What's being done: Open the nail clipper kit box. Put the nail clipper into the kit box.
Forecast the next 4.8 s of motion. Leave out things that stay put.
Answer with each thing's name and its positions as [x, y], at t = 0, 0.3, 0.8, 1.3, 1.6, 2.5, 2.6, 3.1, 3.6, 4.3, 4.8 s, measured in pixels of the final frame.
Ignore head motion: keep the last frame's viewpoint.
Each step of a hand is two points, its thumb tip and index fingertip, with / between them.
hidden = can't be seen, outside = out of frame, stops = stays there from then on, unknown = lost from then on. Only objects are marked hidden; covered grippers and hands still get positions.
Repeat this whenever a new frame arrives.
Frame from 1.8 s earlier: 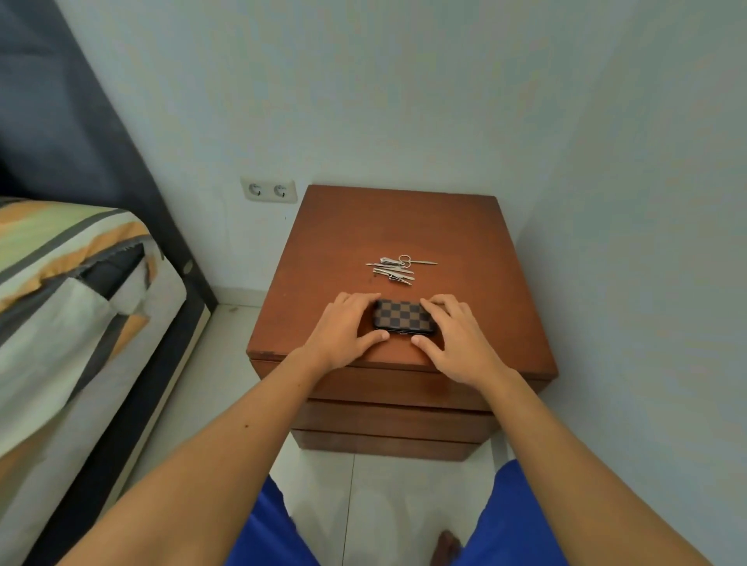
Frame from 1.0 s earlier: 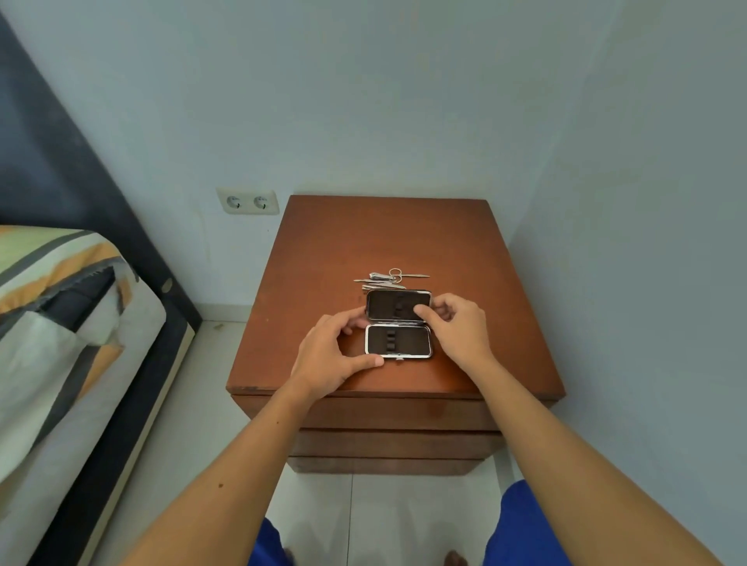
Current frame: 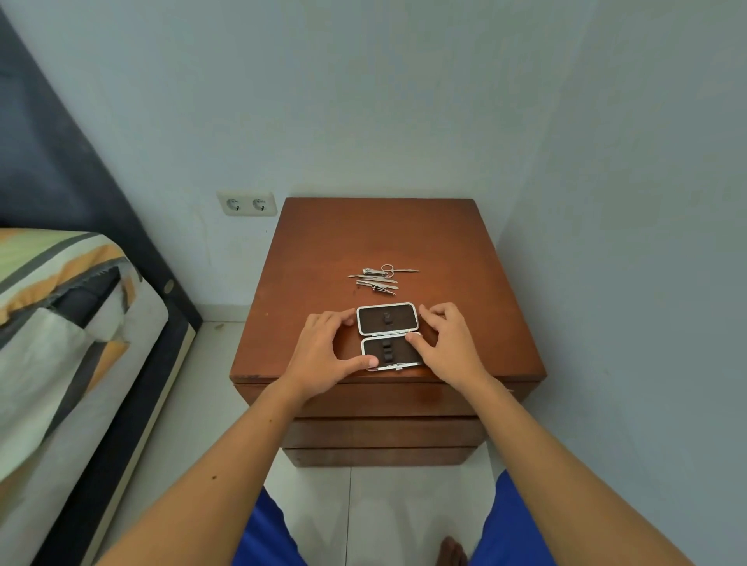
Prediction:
small silver nail clipper: [384, 291] [384, 291] [384, 291] [384, 291] [384, 291] [386, 282] [399, 283] [399, 312] [396, 321] [397, 325] [397, 335]
left hand: [376, 357]/[356, 310] [366, 324]/[359, 306] [355, 334]/[349, 330] [364, 356]/[343, 352] stops
right hand: [411, 334]/[422, 306] [422, 354]/[428, 348] [419, 329]/[423, 335] [405, 309]/[409, 311] [403, 308]/[408, 311] [391, 288]/[391, 287] [400, 285]/[402, 283] [400, 317]/[396, 301] [393, 322]/[393, 311] [393, 318]/[394, 312] [390, 331]/[390, 313]

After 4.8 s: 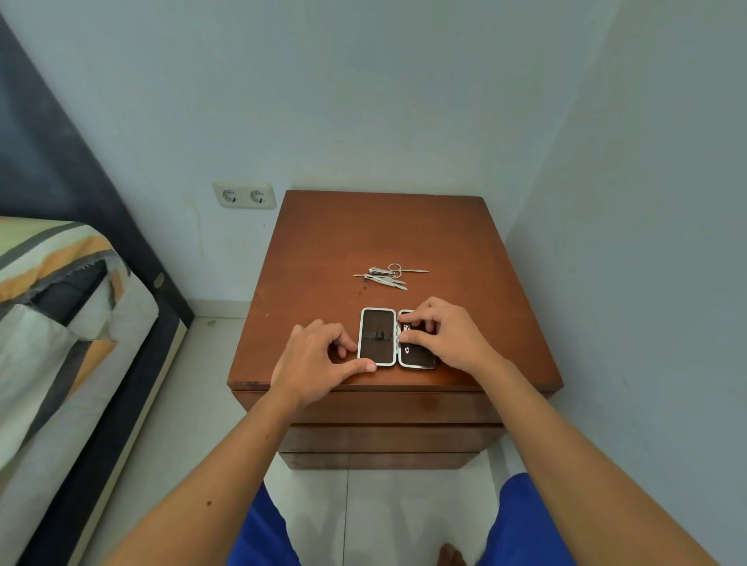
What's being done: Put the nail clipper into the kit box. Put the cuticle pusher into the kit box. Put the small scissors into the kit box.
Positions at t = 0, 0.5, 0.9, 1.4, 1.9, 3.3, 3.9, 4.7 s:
slanted silver nail clipper: [379, 270] [379, 270] [379, 270] [377, 269] [397, 274] [428, 348] stops
small silver scissors: [403, 271] [403, 271] [403, 271] [403, 271] [403, 271] [403, 271] [406, 273] [433, 271]
left hand: [375, 362]/[352, 353] [378, 364]/[354, 353] [379, 361]/[364, 326] [377, 358]/[362, 328] [375, 356]/[359, 328] [381, 360]/[365, 333] [381, 358]/[370, 324] [381, 360]/[371, 330]
right hand: [399, 335]/[399, 316] [406, 357]/[405, 334] [407, 329]/[403, 317] [379, 269]/[378, 267] [394, 283]/[392, 265] [412, 296]/[412, 294] [416, 272]/[416, 274] [444, 280]/[445, 271]

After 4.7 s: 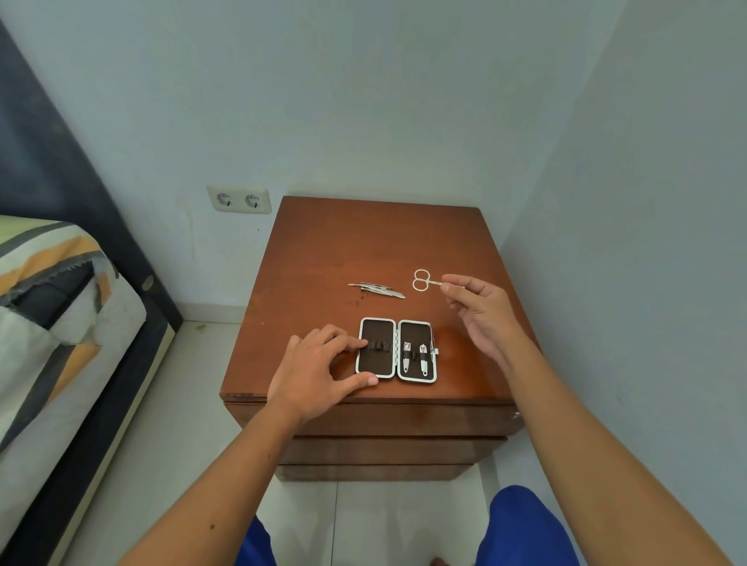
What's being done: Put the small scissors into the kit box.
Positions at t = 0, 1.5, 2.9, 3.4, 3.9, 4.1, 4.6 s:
small silver scissors: [430, 281] [438, 290] [447, 295] [424, 315] [419, 327] [415, 335] [416, 348]
right hand: [440, 291]/[442, 282] [427, 305]/[426, 299] [447, 299]/[450, 284] [425, 311]/[427, 300] [418, 319]/[417, 307] [414, 329]/[412, 317] [412, 365]/[410, 330]

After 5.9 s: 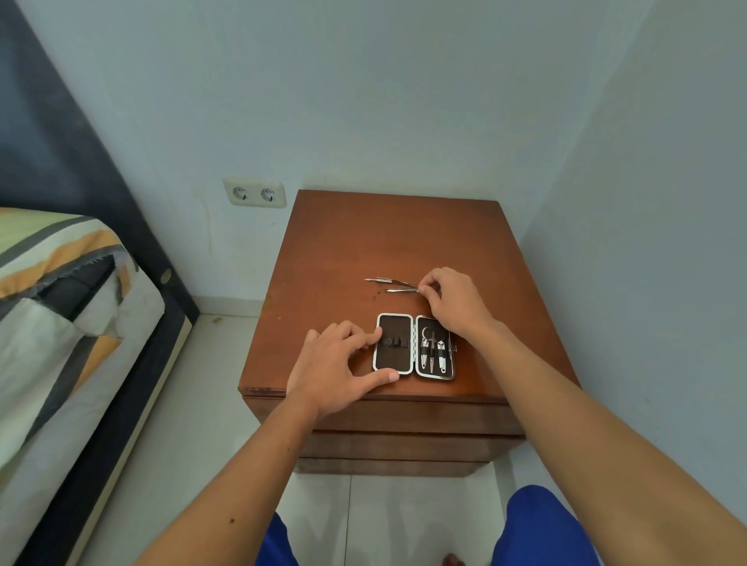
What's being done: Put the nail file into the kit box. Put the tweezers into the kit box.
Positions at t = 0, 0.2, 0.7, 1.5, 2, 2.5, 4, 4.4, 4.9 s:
slim pointed nail file: [404, 291] [408, 289] [436, 292] [402, 318] [402, 327] [397, 341] stops
flat silver tweezers: [403, 282] [403, 282] [403, 282] [403, 282] [403, 282] [403, 282] [405, 295] [412, 289] [422, 288]
right hand: [422, 286]/[420, 291] [424, 286]/[425, 291] [429, 293]/[427, 288] [409, 299]/[416, 293] [402, 310]/[405, 303] [395, 324]/[401, 301] [421, 294]/[421, 298] [422, 302]/[428, 304] [422, 304]/[424, 290]

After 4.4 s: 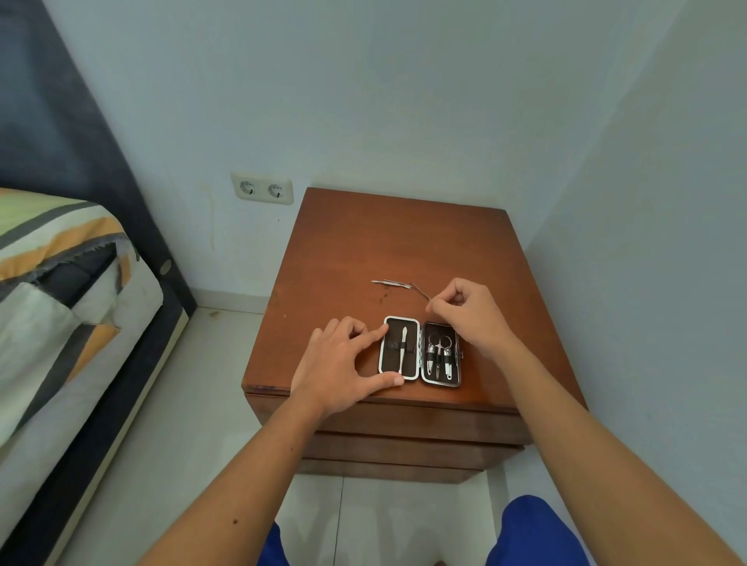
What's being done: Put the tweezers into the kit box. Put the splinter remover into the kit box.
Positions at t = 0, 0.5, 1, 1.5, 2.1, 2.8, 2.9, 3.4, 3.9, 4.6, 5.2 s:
flat silver tweezers: [423, 294] [432, 293] [427, 311] [414, 323] [412, 344] [414, 358] stops
double-ended metal cuticle pusher: [392, 284] [392, 284] [392, 284] [392, 284] [392, 284] [392, 284] [392, 284] [391, 285] [415, 293] [399, 320] [391, 339]
right hand: [430, 307]/[436, 310] [429, 309]/[432, 296] [426, 314]/[426, 292] [414, 323]/[416, 303] [411, 358]/[410, 327] [420, 290]/[417, 285] [411, 283]/[408, 280] [396, 282]/[394, 286] [413, 298]/[412, 271] [396, 321]/[400, 299] [389, 346]/[391, 316]

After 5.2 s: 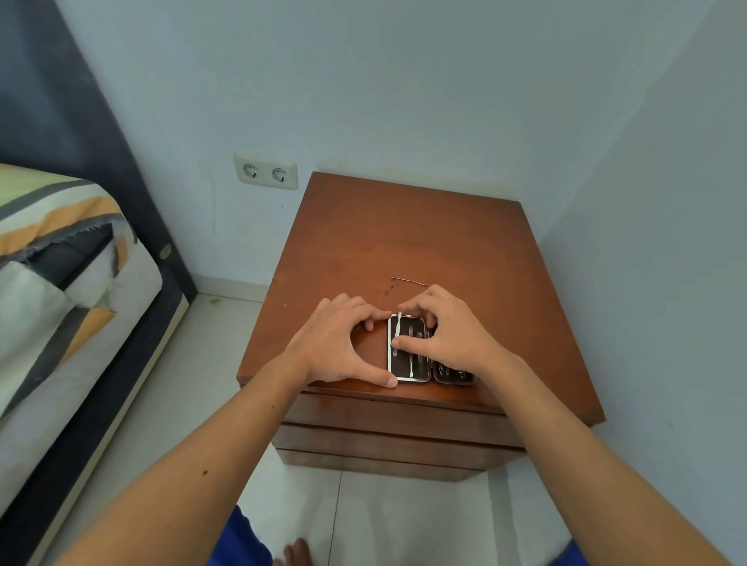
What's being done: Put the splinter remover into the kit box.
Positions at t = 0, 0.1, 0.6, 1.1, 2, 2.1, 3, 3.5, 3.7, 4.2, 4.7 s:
double-ended metal cuticle pusher: [397, 334] [396, 338] [396, 352] stops
thin metal pick: [409, 281] [409, 281] [409, 281] [410, 278] [445, 274] [447, 271] [413, 317] [409, 331] [411, 335] [413, 353] [415, 350]
right hand: [395, 341]/[397, 310] [395, 348]/[396, 312] [398, 369]/[395, 331] [421, 279]/[417, 278] [439, 285]/[436, 264] [439, 286]/[433, 254] [406, 318]/[409, 302] [402, 331]/[404, 313] [401, 349]/[404, 315] [402, 371]/[403, 334] [410, 368]/[404, 326]

